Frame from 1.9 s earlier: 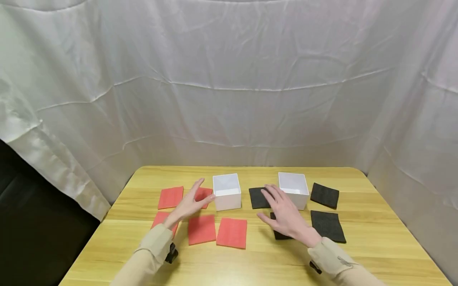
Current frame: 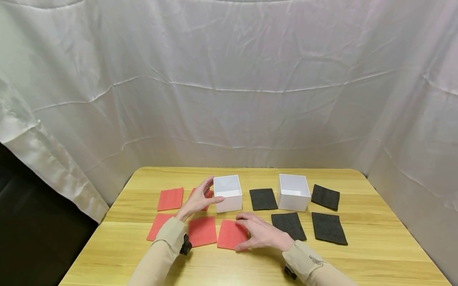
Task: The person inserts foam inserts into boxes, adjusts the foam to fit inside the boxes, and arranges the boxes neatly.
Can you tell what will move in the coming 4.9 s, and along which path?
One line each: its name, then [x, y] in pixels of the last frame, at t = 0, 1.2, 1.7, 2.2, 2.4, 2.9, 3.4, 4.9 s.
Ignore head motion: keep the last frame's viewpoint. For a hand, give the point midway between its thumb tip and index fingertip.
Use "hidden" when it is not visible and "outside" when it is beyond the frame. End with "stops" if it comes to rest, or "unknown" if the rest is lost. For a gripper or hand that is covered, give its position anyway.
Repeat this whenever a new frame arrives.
red foam square: [233, 235] [235, 236] [237, 231] [239, 228] [239, 225] [240, 221] [240, 213] [229, 187]
right hand: [236, 235] [238, 236] [240, 232] [242, 228] [243, 226] [244, 223] [243, 215] [234, 189]

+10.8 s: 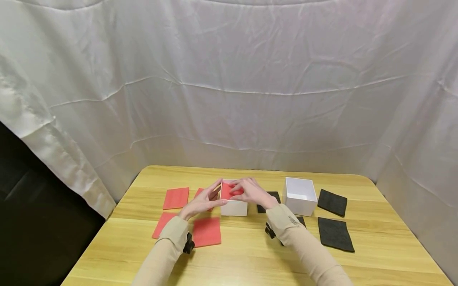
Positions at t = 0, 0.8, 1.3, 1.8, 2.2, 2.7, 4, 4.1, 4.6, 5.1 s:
right hand: [231, 197] [231, 196] [234, 190] [241, 189] stops

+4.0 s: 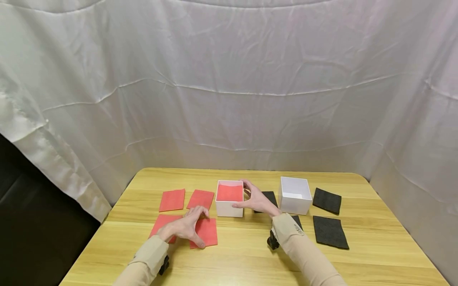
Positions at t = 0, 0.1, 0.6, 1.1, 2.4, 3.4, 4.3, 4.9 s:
red foam square: [203, 233] [204, 233] [204, 233] [205, 231] [207, 201] [223, 187] [230, 190] [230, 191]
left hand: [209, 231] [209, 232] [210, 233] [211, 231] [202, 192] [219, 181] [227, 184] [227, 186]

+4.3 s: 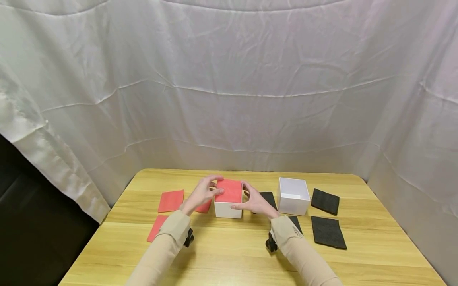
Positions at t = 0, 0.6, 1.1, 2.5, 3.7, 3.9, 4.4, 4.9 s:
left hand: [226, 185] [226, 187] [229, 191] [233, 195] [232, 193] [235, 193] stops

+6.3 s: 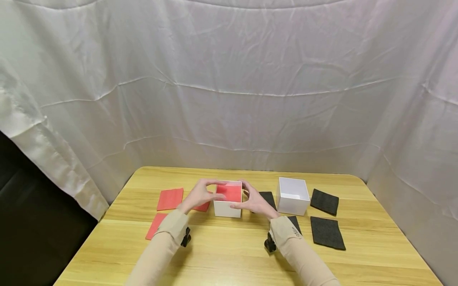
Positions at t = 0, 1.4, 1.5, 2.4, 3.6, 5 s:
red foam square: [201, 204] [200, 201] [200, 201] [200, 201] [201, 200] [197, 182]
left hand: [228, 190] [199, 208] [200, 208] [201, 207] [203, 202] [193, 179]

